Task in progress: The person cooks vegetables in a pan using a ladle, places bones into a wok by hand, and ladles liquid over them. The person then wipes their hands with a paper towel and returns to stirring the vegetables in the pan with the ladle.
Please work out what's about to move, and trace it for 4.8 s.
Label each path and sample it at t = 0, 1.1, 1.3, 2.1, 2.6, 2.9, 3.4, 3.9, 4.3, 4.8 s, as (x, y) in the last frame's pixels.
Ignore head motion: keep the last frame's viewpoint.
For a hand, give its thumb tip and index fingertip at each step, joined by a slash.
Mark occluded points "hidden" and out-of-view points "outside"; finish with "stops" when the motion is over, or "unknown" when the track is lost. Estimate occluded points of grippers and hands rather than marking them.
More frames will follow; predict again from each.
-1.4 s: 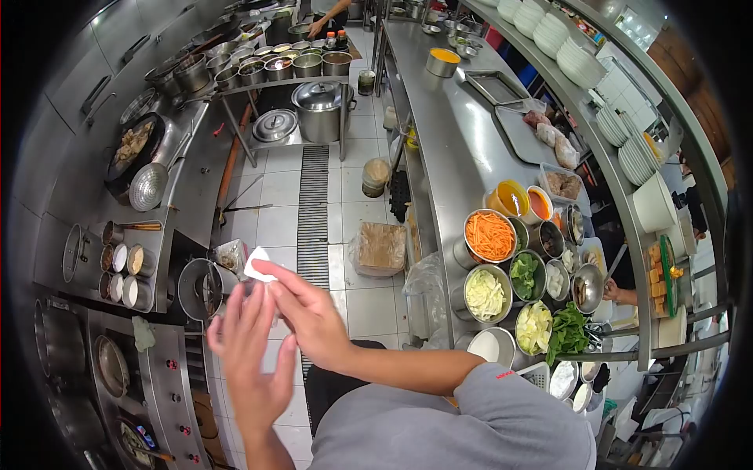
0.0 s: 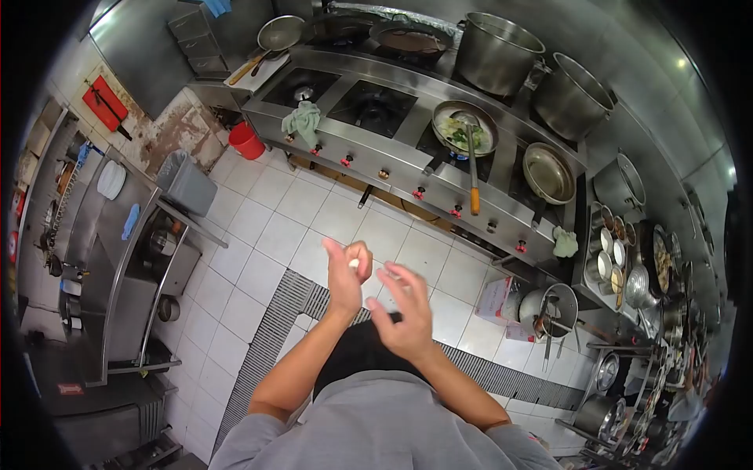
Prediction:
long metal ladle with wooden grip: (472, 159) (262, 162) (242, 164) (467, 185) (464, 189) (461, 192) (462, 186) (484, 183) (490, 181) (489, 178)
black-handled frying pan with vegetables: (464, 129) (464, 129) (464, 129) (440, 121) (455, 131) (463, 137) (463, 135) (466, 129) stops
left hand: (342, 245)/(377, 263) (183, 242)/(180, 241) (191, 221)/(189, 216) (397, 183)/(399, 179) (441, 171)/(435, 173) (444, 172)/(440, 175) (443, 168)/(438, 173) stops
right hand: (378, 301)/(391, 269) (172, 163)/(164, 146) (280, 230)/(276, 219) (467, 196)/(486, 185) (504, 194)/(511, 200) (487, 205)/(492, 213) (484, 199)/(487, 207) (501, 194)/(499, 204) (498, 185)/(498, 197) (501, 183)/(502, 195)

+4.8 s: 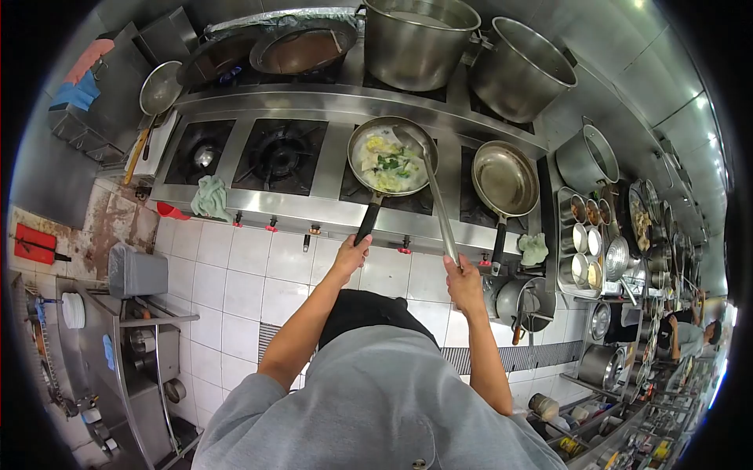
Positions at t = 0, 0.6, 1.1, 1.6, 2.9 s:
long metal ladle with wooden grip: (435, 193) (439, 191) (433, 188) (417, 190) (440, 196)
left hand: (371, 235)/(369, 243) (349, 237)/(360, 249) (280, 320)/(279, 327) (315, 290)/(311, 292) (311, 304)/(306, 306)
right hand: (447, 257)/(451, 262) (443, 255)/(449, 256) (437, 247)/(439, 251) (429, 245)/(429, 256) (452, 264)/(452, 268)

